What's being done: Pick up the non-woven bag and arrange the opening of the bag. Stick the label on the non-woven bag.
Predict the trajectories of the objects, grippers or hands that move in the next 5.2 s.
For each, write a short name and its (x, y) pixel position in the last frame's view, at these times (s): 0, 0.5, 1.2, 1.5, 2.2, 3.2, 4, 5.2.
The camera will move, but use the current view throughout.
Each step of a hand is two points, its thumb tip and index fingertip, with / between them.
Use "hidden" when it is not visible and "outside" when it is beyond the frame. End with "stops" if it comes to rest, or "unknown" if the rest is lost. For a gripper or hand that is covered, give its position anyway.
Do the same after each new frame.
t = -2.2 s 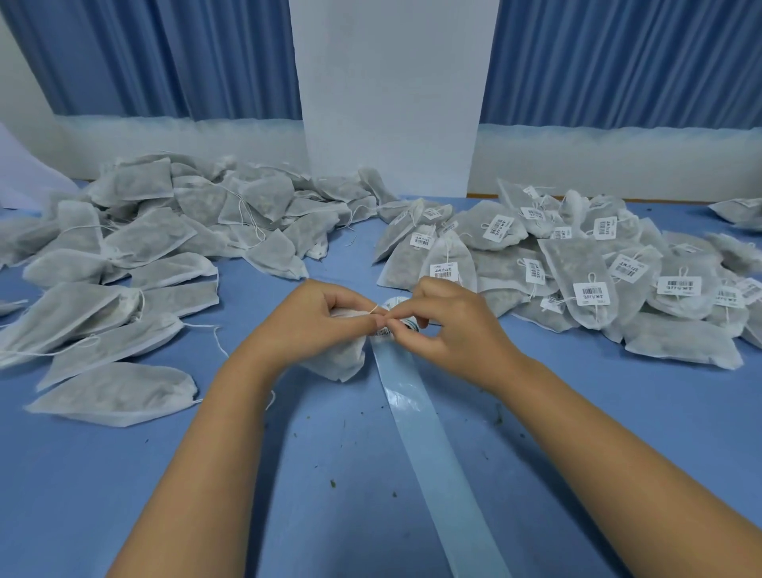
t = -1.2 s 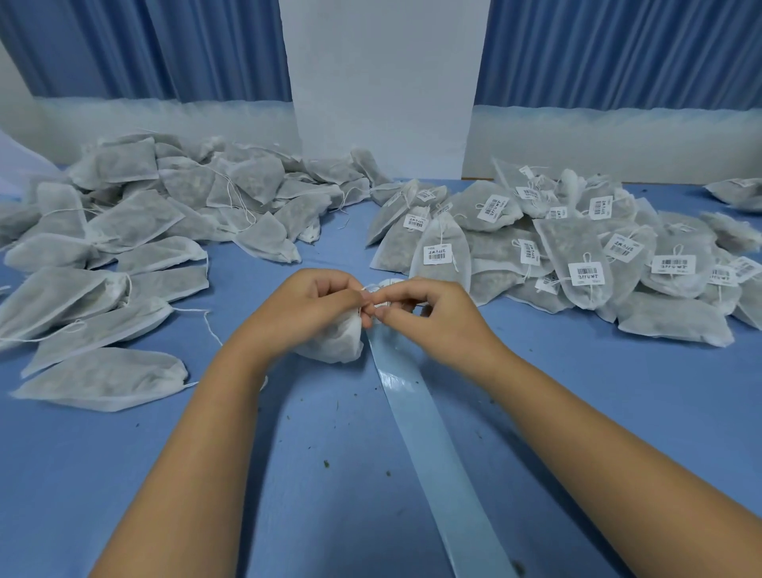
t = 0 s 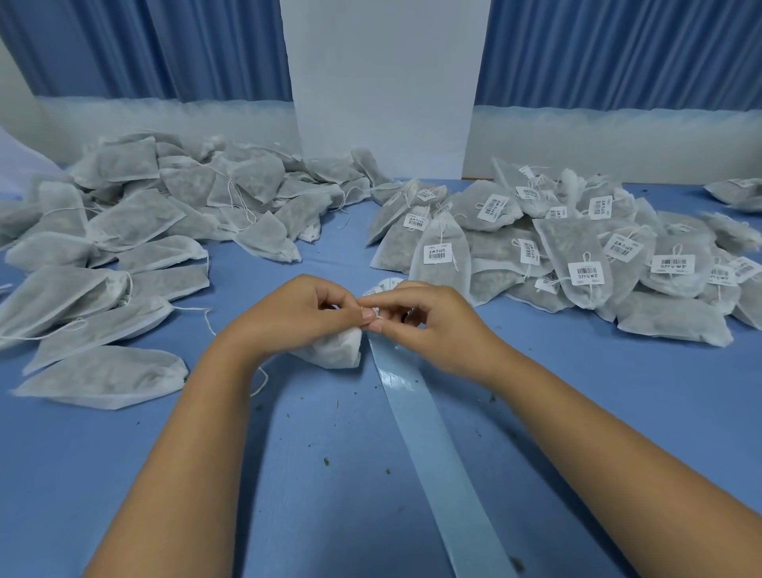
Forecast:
white non-woven drawstring bag: (335, 349) (336, 344) (337, 344) (338, 344) (339, 349) (333, 322) (360, 299) (326, 303)
left hand: (376, 310)/(365, 329) (376, 306)/(376, 313) (371, 294)/(379, 313) (373, 293)/(374, 315) (378, 305)/(378, 317) (347, 289)/(345, 298) (385, 264)/(378, 265) (341, 286)/(362, 291)
right hand: (370, 322)/(356, 307) (378, 315)/(374, 327) (386, 310)/(374, 306) (375, 309)/(373, 307) (408, 272)/(406, 277) (430, 251)/(425, 254) (374, 293)/(371, 293) (394, 324)/(383, 301)

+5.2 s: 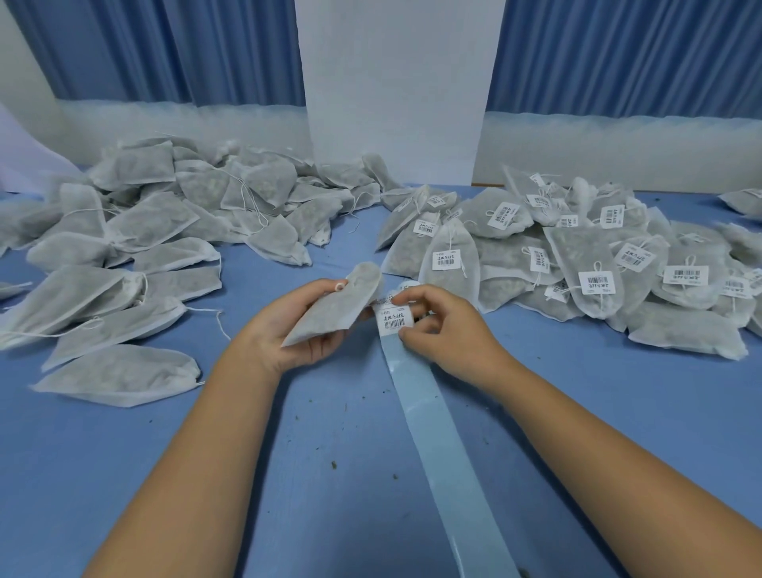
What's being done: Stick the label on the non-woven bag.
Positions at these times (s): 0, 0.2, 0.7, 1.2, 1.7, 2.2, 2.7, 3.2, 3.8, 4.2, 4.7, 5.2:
white non-woven drawstring bag: (336, 307) (337, 308) (342, 312) (344, 315) (362, 343) (374, 349) (377, 341) (389, 339) (391, 329) (394, 299) (457, 271) (452, 270)
left hand: (351, 290)/(371, 296) (354, 293)/(373, 298) (358, 294)/(377, 302) (359, 295)/(370, 302) (378, 307)/(380, 311) (395, 332)/(391, 327) (387, 320)/(381, 317) (405, 299)/(397, 309) (386, 274)/(397, 293) (364, 254)/(378, 288) (354, 282)/(361, 290) (309, 305)/(311, 299)
right hand: (402, 330)/(392, 306) (395, 320)/(395, 306) (397, 321)/(400, 304) (404, 323)/(402, 322) (411, 284)/(415, 262) (415, 286)/(430, 254) (406, 283)/(404, 284) (400, 294)/(407, 289) (411, 283)/(397, 285) (407, 287)/(427, 268) (468, 288)/(461, 279) (446, 301)/(444, 279)

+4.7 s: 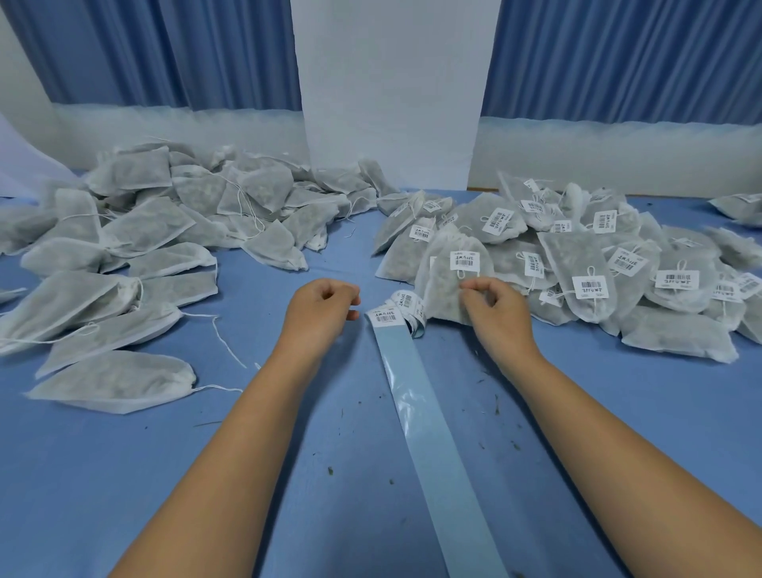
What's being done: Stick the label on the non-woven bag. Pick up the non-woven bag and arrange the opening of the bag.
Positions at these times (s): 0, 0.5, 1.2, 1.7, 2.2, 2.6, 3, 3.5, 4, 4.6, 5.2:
white non-woven drawstring bag: (112, 336) (112, 336) (112, 336) (112, 336) (213, 330) (254, 340) (345, 342) hidden hidden (349, 344) (328, 403)
left hand: (350, 286)/(357, 294) (305, 309)/(308, 304) (233, 328)/(224, 317) (226, 331)/(222, 322) (347, 299)/(356, 274) (389, 312)/(400, 284) (375, 307)/(393, 277) (372, 312)/(373, 319) (380, 305)/(388, 312) (378, 302)/(393, 310) (401, 324)/(415, 344)
right hand: (464, 292)/(457, 284) (442, 306)/(439, 284) (428, 311)/(418, 305) (421, 313)/(405, 311) (403, 315)/(393, 303) (377, 318)/(377, 322) (391, 291)/(379, 301) (436, 271)/(427, 261) (384, 312)/(381, 286) (401, 296)/(398, 295) (415, 283)/(403, 272)

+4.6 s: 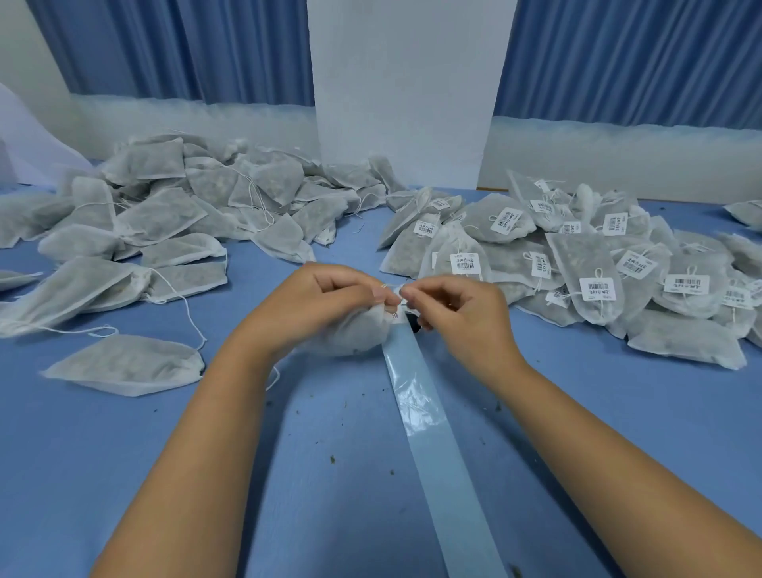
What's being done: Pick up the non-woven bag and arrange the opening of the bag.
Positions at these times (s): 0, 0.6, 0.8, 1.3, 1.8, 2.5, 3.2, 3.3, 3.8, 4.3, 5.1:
white non-woven drawstring bag: (355, 333) (331, 387) (340, 385) (342, 368) (339, 370) (330, 373) (327, 372) (327, 372) (331, 376) (329, 377) (340, 390)
left hand: (384, 296)/(398, 304) (406, 318)/(419, 338) (406, 311)/(420, 331) (383, 292)/(396, 308) (391, 300)/(397, 304) (384, 306)/(389, 316) (381, 308)/(389, 312) (378, 307)/(387, 312) (386, 306)/(393, 314) (399, 309)/(395, 311) (401, 309)/(395, 327)
right hand: (407, 291)/(404, 290) (422, 278)/(410, 267) (406, 293)/(390, 279) (398, 299)/(391, 295) (401, 308)/(398, 309) (384, 313)/(399, 290) (387, 315)/(383, 323) (391, 314)/(388, 318) (401, 312)/(390, 308) (393, 311)/(392, 309) (432, 277)/(431, 280)

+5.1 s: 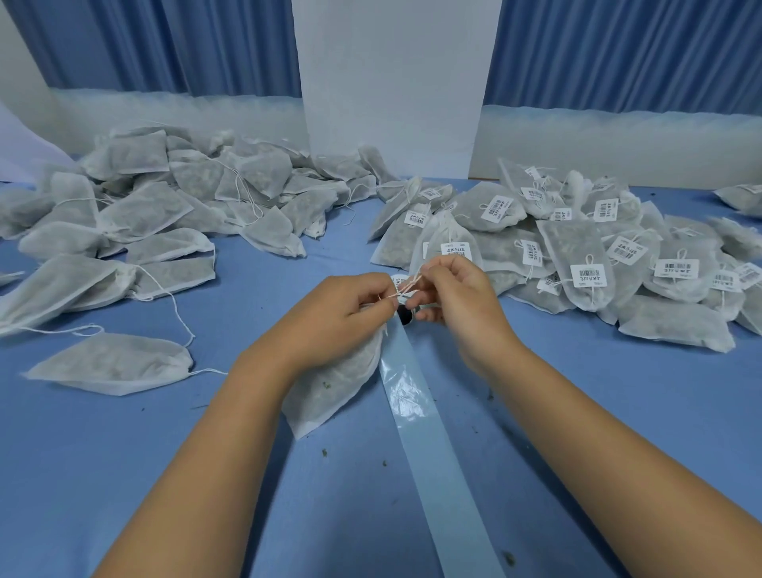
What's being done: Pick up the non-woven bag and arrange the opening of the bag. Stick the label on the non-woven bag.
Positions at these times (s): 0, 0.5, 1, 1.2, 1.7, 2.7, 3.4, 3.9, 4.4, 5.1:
white non-woven drawstring bag: (330, 384) (331, 381) (321, 366) (316, 358) (357, 304) (330, 328) (332, 310) (333, 309) (335, 310) (352, 337)
left hand: (391, 301)/(385, 318) (395, 310)/(375, 321) (380, 296)/(371, 305) (347, 297)/(345, 306) (338, 237)/(336, 254) (342, 294)/(347, 305) (347, 284)/(375, 294) (347, 283)/(380, 295) (352, 283)/(381, 292) (366, 300)/(375, 308)
right hand: (422, 267)/(421, 270) (435, 281)/(416, 295) (438, 255)/(431, 264) (425, 254)/(423, 259) (374, 289)/(372, 291) (381, 313)/(403, 307) (392, 314)/(389, 290) (391, 309)/(389, 293) (395, 305)/(390, 297) (402, 274)/(408, 244)

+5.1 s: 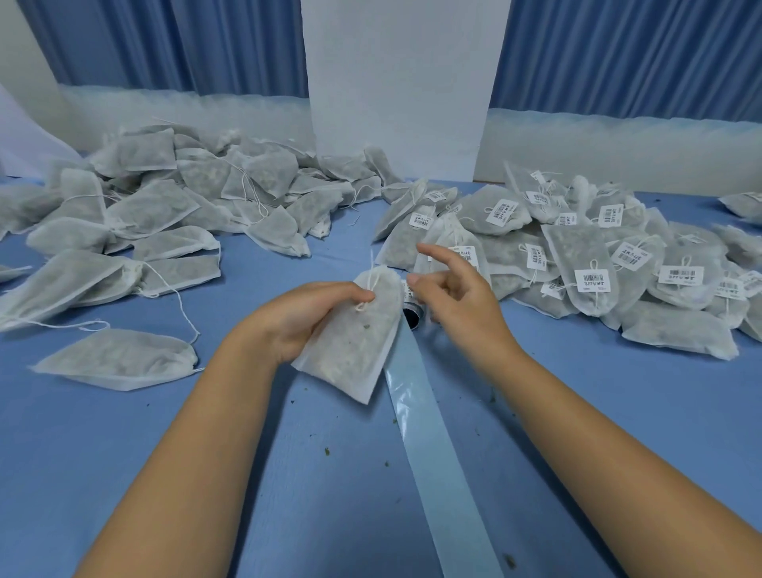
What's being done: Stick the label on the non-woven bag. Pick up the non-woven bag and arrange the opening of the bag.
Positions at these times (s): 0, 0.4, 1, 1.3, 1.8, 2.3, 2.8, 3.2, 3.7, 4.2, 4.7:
white non-woven drawstring bag: (356, 337) (369, 339) (371, 337) (372, 340) (371, 338) (373, 337) (380, 320) (446, 288) (453, 264) (455, 252) (455, 252)
left hand: (371, 300)/(380, 308) (385, 316)/(382, 310) (386, 315)/(376, 310) (390, 318)/(387, 308) (383, 293)/(387, 305) (380, 290)/(388, 295) (375, 277)/(380, 290) (366, 293)/(358, 290) (355, 276)/(344, 294) (288, 299)/(276, 296) (268, 313)/(250, 324)
right hand: (408, 275)/(414, 245) (409, 279)/(427, 242) (404, 282)/(405, 286) (400, 292)/(402, 293) (403, 287)/(407, 278) (400, 288)/(393, 293) (393, 294)/(413, 269) (463, 284)/(450, 279) (444, 285)/(448, 264) (424, 292)/(415, 290) (414, 297)/(401, 296)

